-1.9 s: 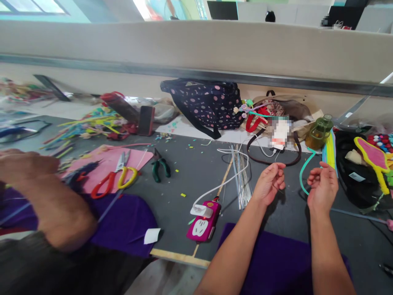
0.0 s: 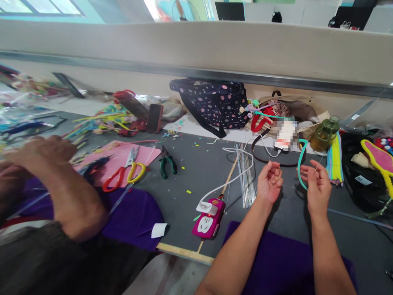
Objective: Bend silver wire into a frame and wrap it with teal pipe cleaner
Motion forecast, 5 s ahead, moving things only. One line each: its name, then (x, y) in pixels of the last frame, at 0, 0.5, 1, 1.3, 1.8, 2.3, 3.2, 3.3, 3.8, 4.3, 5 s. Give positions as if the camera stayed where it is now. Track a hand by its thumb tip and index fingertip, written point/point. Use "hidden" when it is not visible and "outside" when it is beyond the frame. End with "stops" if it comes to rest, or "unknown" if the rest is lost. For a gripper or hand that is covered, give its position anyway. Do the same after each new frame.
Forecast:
teal pipe cleaner: (300, 162) (289, 154) (286, 153) (284, 152) (281, 152) (301, 146) (304, 142) (305, 142) (301, 144) (298, 156) (298, 155)
thin bent silver wire: (291, 174) (281, 181) (280, 182) (279, 181) (278, 182) (288, 174) (294, 172) (294, 172) (296, 171) (290, 169) (291, 170)
left hand: (272, 162)/(277, 166) (267, 161)/(272, 164) (264, 160)/(268, 163) (263, 160)/(267, 163) (261, 161)/(265, 164) (278, 163)/(281, 162) (295, 172)/(293, 175) (295, 172)/(293, 174) (291, 170)/(290, 174) stops
right hand: (310, 169)/(311, 162) (286, 181)/(289, 169) (282, 182)/(282, 185) (282, 181)/(282, 184) (280, 181)/(279, 182) (293, 174)/(291, 176) (298, 172)/(296, 173) (298, 173)/(296, 172) (306, 171)/(310, 163) (297, 179)/(295, 177) (294, 172)/(294, 175)

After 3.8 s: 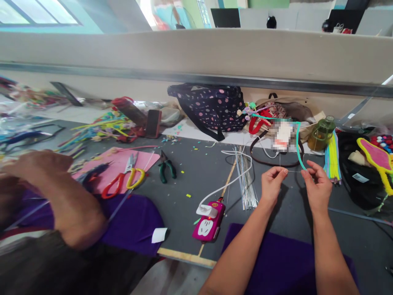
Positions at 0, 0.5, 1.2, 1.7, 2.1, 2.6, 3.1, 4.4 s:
teal pipe cleaner: (298, 144) (294, 156) (295, 155) (296, 154) (292, 155) (291, 158) stops
thin bent silver wire: (294, 171) (287, 169) (289, 170) (292, 171) (287, 173) (286, 172) (285, 172) (292, 172)
left hand: (288, 170)/(288, 174) (286, 169)/(286, 172) (289, 170)/(288, 173) (291, 172)/(290, 170) (278, 164)/(276, 158) (281, 165)/(279, 164) (281, 165)/(279, 163) (294, 174)/(291, 172)
right hand: (303, 171)/(307, 163) (295, 179)/(292, 177) (292, 172)/(292, 174) (295, 171)/(296, 172) stops

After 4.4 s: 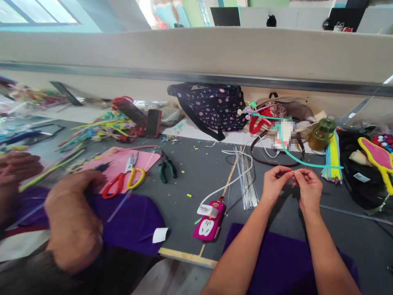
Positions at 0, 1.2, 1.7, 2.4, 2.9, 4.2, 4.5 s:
teal pipe cleaner: (295, 159) (290, 158) (291, 156) (297, 164) (298, 163) (292, 168) (292, 168)
thin bent silver wire: (293, 171) (290, 172) (292, 172) (291, 169) (287, 173) (286, 175) (286, 176)
left hand: (295, 174)/(293, 172) (291, 174)/(290, 176) (294, 174)/(291, 176) (285, 168)/(285, 168) (265, 158)/(269, 161) (269, 160)/(266, 159) (268, 160)/(266, 160)
right hand: (295, 171)/(297, 172) (293, 172)/(294, 173) (294, 171)/(295, 173) (299, 171)/(301, 173) (304, 170)/(307, 173) (303, 174)/(306, 176) (303, 174)/(306, 176)

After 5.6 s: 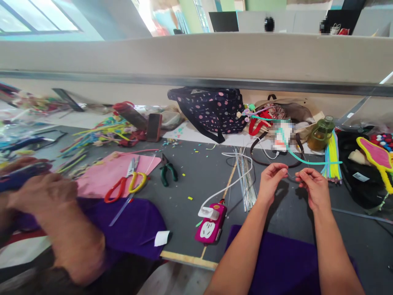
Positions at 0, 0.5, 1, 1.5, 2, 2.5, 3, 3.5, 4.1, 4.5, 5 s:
teal pipe cleaner: (298, 159) (295, 158) (293, 160) (294, 162) (303, 168) (313, 197) (317, 210) (362, 208) (355, 173) (323, 174) (325, 174)
thin bent silver wire: (291, 175) (294, 173) (292, 173) (292, 176) (294, 181) (294, 193) (294, 198) (296, 207) (300, 179) (292, 194) (289, 195)
left hand: (288, 170)/(286, 168) (296, 175)/(294, 176) (292, 175)/(292, 178) (290, 175)/(290, 177) (293, 181)/(293, 182) (290, 194)/(292, 195) (290, 200)/(291, 202) (290, 206)/(292, 207) (266, 169)/(290, 177) (293, 179)/(292, 185) (285, 174)/(289, 181)
right hand: (300, 172)/(301, 172) (295, 173)/(296, 174) (293, 174)/(293, 175) (309, 168)/(310, 167) (311, 175)/(312, 165) (324, 171)/(329, 161) (328, 171)/(328, 166) (332, 170)/(331, 170) (327, 180)/(329, 179) (295, 184)/(296, 186) (298, 186)/(300, 187)

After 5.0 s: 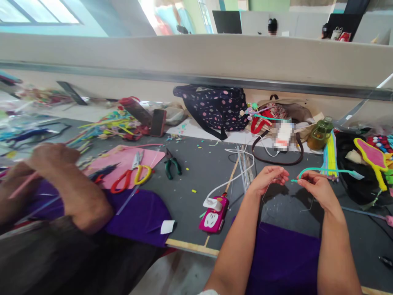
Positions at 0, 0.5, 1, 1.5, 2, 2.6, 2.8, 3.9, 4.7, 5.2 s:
teal pipe cleaner: (322, 170) (329, 176) (329, 170) (325, 160) (324, 160) (316, 148) (317, 153) (320, 156) (320, 153) (325, 167)
thin bent silver wire: (289, 188) (295, 204) (295, 203) (293, 202) (292, 204) (293, 205) stops
left hand: (285, 169)/(288, 176) (297, 181)/(297, 179) (296, 177)/(296, 177) (293, 175)/(296, 174) (295, 176)/(296, 175) (295, 177)/(295, 178) (297, 179)/(297, 177) (297, 177)/(296, 179) stops
right hand: (297, 181)/(299, 181) (297, 178)/(298, 177) (296, 175)/(298, 176) (296, 174)/(297, 175) (296, 173)/(297, 173) (295, 175)/(296, 173) (296, 174)/(297, 173) (296, 172)/(294, 175) (297, 174)/(296, 179) (297, 176)/(296, 180)

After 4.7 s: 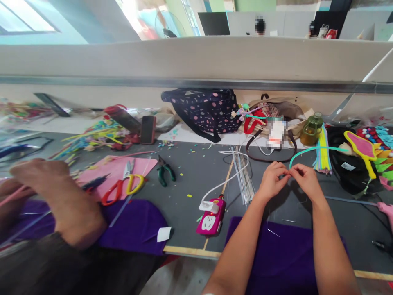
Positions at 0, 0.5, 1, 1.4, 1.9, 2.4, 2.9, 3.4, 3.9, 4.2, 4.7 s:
teal pipe cleaner: (311, 148) (316, 161) (309, 143) (305, 139) (307, 144) (307, 143) (307, 143) (309, 145) (296, 135) (293, 134) (300, 148)
left hand: (290, 175)/(291, 178) (290, 176)/(289, 177) (291, 176)/(290, 177) (287, 173)/(287, 175) (287, 173)/(288, 174) (288, 174)/(288, 173) (287, 172)/(287, 173) (287, 169)/(286, 171) (284, 168)/(282, 169) (286, 169)/(283, 170) (279, 164)/(278, 160)
right hand: (291, 170)/(290, 175) (291, 172)/(291, 176) (290, 171)/(291, 177) (293, 169)/(293, 175) (291, 172)/(291, 175) (291, 172)/(292, 176) (292, 170)/(292, 175) (293, 168)/(293, 172) (296, 166)/(293, 169) (295, 167)/(294, 165) (299, 165)/(298, 167)

